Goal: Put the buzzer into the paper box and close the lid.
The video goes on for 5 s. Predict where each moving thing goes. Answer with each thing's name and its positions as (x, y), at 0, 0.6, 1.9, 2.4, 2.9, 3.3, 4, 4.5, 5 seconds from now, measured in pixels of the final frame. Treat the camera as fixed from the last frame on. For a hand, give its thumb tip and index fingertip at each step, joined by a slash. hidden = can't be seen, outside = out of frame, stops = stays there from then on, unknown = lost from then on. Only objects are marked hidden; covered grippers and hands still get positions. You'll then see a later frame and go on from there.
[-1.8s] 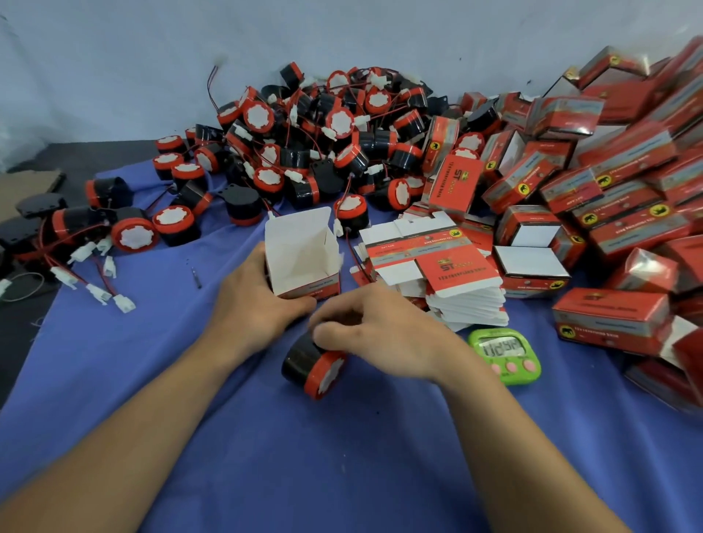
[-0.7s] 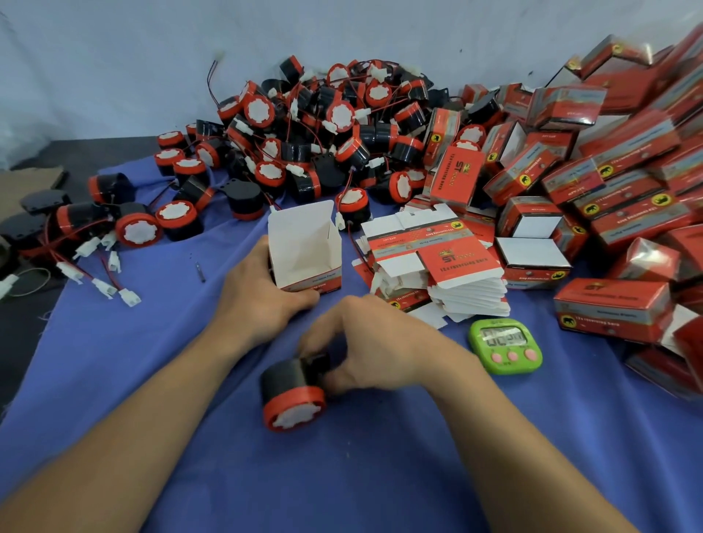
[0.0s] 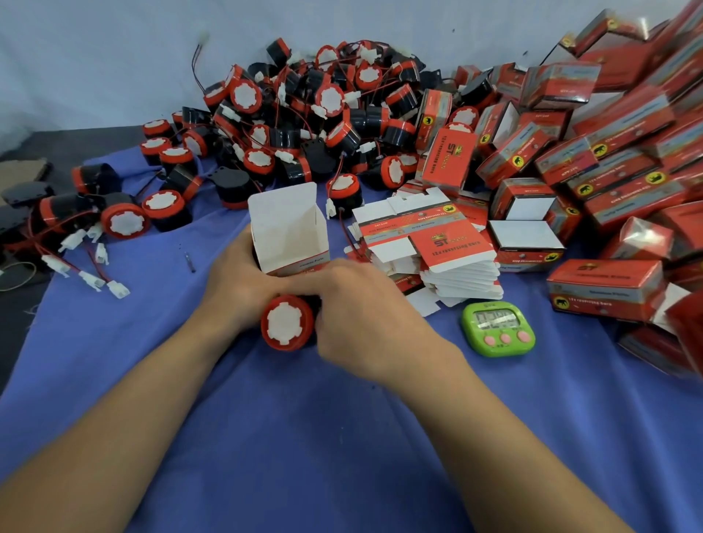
red and black round buzzer: (288, 322) (241, 367) (303, 271) (312, 271) (309, 270) (301, 261) (315, 275) stops
red paper box: (292, 242) (295, 245) (310, 258) (321, 272) (317, 272) (306, 264) (323, 278) stops
left hand: (315, 277)/(296, 235) (307, 284)/(293, 235) (321, 303)/(327, 250) (320, 267)/(326, 257) (316, 270)/(325, 257) (312, 272)/(319, 265) (316, 279)/(329, 261) stops
right hand: (318, 316)/(285, 299) (260, 402)/(249, 323) (293, 278)/(316, 273) (360, 228)/(360, 197) (323, 257)/(316, 260) (317, 267)/(313, 284) (335, 231)/(340, 232) (358, 247)/(355, 232) (334, 273)/(341, 243)

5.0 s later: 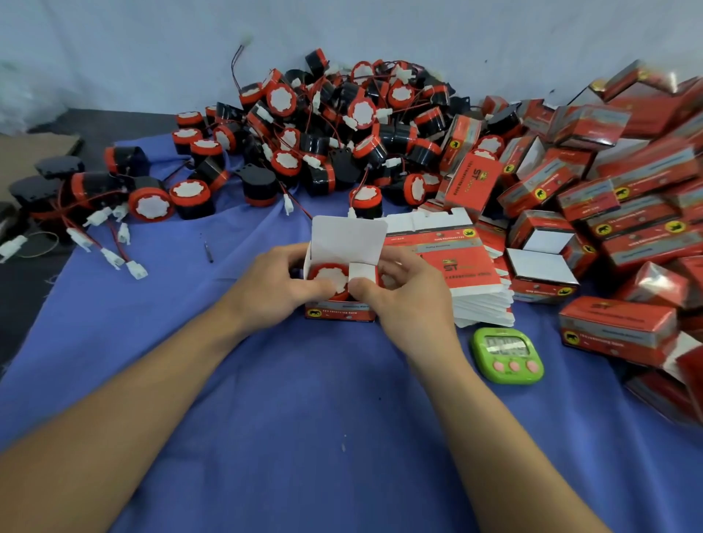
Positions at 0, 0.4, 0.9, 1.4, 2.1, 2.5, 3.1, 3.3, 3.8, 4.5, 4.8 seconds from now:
red paper box: (344, 284) (343, 285) (341, 293) (341, 294) (344, 296) stops
left hand: (338, 284)/(346, 264) (310, 248)/(343, 238) (336, 285)/(353, 268) (334, 313)/(354, 285) (342, 274)/(357, 278) (340, 293)/(360, 283) (350, 292)/(359, 279) (350, 289)/(357, 277) (348, 300)/(356, 280) (352, 283)/(351, 277) (352, 288)/(354, 278)
right hand: (352, 281)/(361, 253) (359, 283)/(354, 257) (364, 281)/(351, 265) (361, 314)/(351, 279) (365, 282)/(350, 285) (369, 290)/(371, 277) (372, 299)/(362, 297) (371, 290)/(362, 290) (369, 296)/(362, 291) (380, 303)/(368, 295) (379, 296)/(366, 292)

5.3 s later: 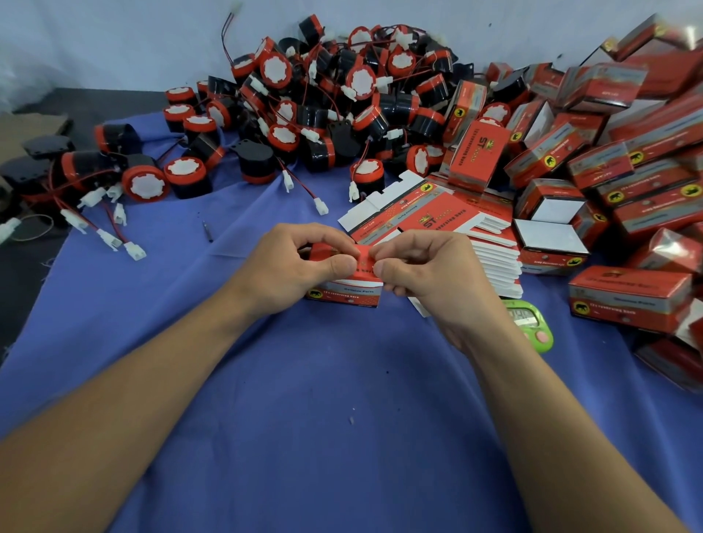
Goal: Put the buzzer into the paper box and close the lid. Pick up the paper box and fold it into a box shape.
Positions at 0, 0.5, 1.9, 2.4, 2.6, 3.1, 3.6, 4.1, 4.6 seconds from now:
red paper box: (346, 276) (339, 274) (350, 260) (345, 261) (346, 260) (340, 260) (340, 260) (342, 265) outside
left hand: (358, 260)/(360, 251) (359, 260)/(352, 254) (373, 266)/(360, 224) (366, 267)/(363, 232) (363, 263)/(363, 228) (361, 249)/(363, 227) (359, 255)/(360, 226) (345, 254)/(350, 205) (334, 232)/(349, 221)
right hand: (377, 272)/(375, 266) (368, 266)/(363, 266) (382, 256)/(380, 272) (373, 261)/(379, 272) (369, 268)/(363, 263) (371, 267)/(357, 259) (390, 254)/(381, 244) (356, 261)/(357, 229) (554, 90)/(534, 110)

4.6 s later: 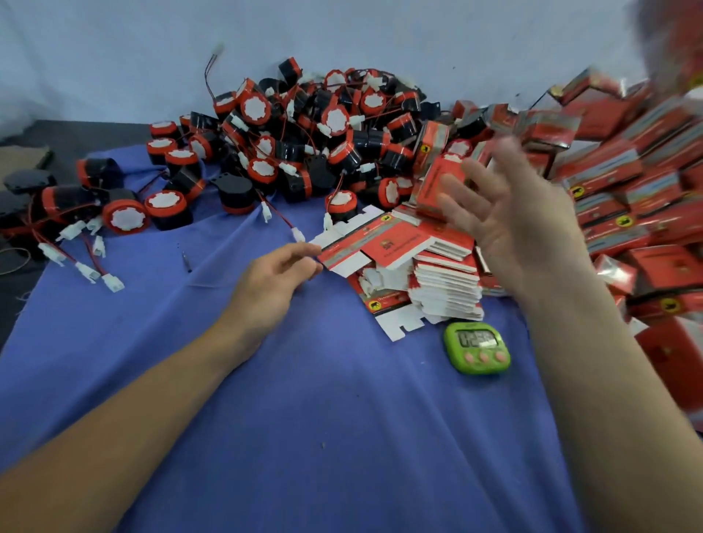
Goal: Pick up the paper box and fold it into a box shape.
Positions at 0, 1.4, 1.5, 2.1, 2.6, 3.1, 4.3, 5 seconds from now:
red paper box: (371, 241) (315, 243) (313, 240) (308, 258) (331, 283) (319, 283) (315, 286) (334, 285)
left hand: (309, 261)/(323, 251) (286, 289)/(312, 253) (283, 292)/(312, 248) (271, 266)/(288, 227) (306, 252)/(300, 267) (287, 235)/(299, 256) (303, 252)/(317, 232) (308, 245)/(337, 238)
right hand: (493, 142)/(483, 153) (338, 274)/(320, 233) (314, 292)/(302, 246) (310, 282)/(328, 263) (358, 281)/(371, 257) (341, 270)/(344, 268) (331, 262)/(316, 250) (354, 267)/(338, 244)

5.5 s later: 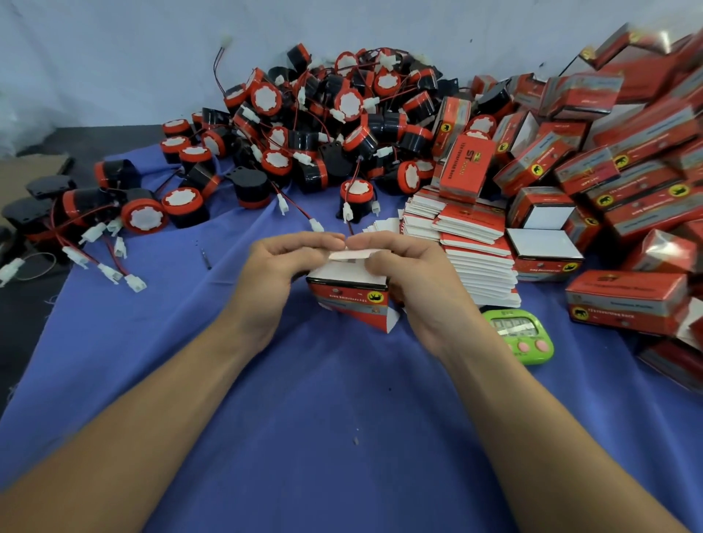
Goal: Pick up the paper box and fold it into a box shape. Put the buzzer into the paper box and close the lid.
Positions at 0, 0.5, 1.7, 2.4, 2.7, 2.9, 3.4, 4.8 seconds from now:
red paper box: (351, 286) (349, 284) (356, 284) (336, 240) (316, 245) (309, 232) (313, 241) (325, 270)
red and black round buzzer: (360, 143) (360, 143) (360, 143) (360, 143) (360, 143) (347, 141) hidden (336, 200)
left hand: (324, 255)/(344, 250) (339, 260)/(338, 232) (337, 250)/(348, 237) (338, 286)/(320, 237) (319, 289)/(311, 247) (310, 282)/(300, 243) (309, 283)/(298, 244) (316, 310)/(326, 280)
right hand: (368, 266)/(347, 249) (354, 266)/(345, 243) (371, 231)/(363, 256) (362, 264)/(337, 255) (373, 204)/(368, 166) (333, 182)/(336, 134) (344, 213)/(353, 203) (338, 229)/(335, 175)

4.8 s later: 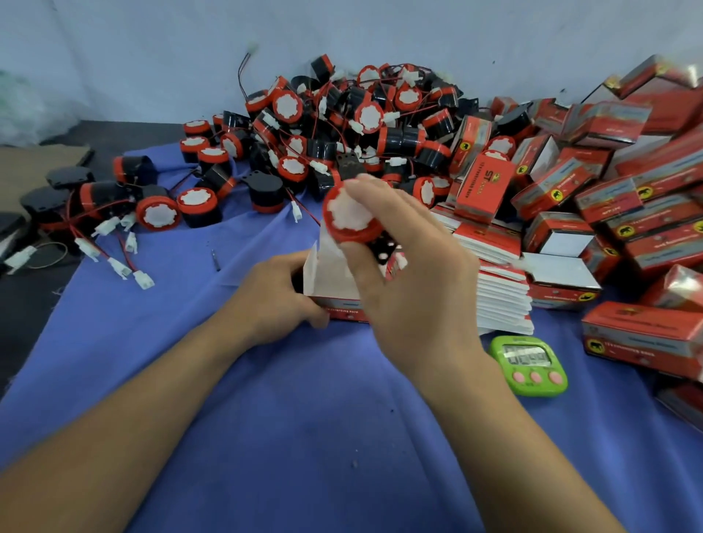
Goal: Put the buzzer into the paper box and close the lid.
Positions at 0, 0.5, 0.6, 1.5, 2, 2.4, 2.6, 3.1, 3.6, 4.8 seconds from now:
red and black round buzzer: (354, 213) (331, 270) (329, 282) (355, 271) (339, 280) (327, 277) stops
left hand: (322, 321)/(335, 292) (316, 327)/(336, 297) (316, 328)/(333, 298) (329, 325)/(345, 283) (326, 328)/(346, 278) (356, 282)/(346, 263) (351, 279)/(337, 258) (352, 280)/(338, 253) (357, 279)/(341, 254) (348, 291)/(343, 262)
right hand: (353, 243)/(354, 188) (338, 290)/(331, 275) (336, 289)/(327, 281) (371, 260)/(377, 270) (390, 275)/(381, 277) (374, 255)/(359, 253) (422, 234)/(423, 236) (386, 236)/(384, 241) (357, 263)/(359, 257) (375, 271)/(350, 280)

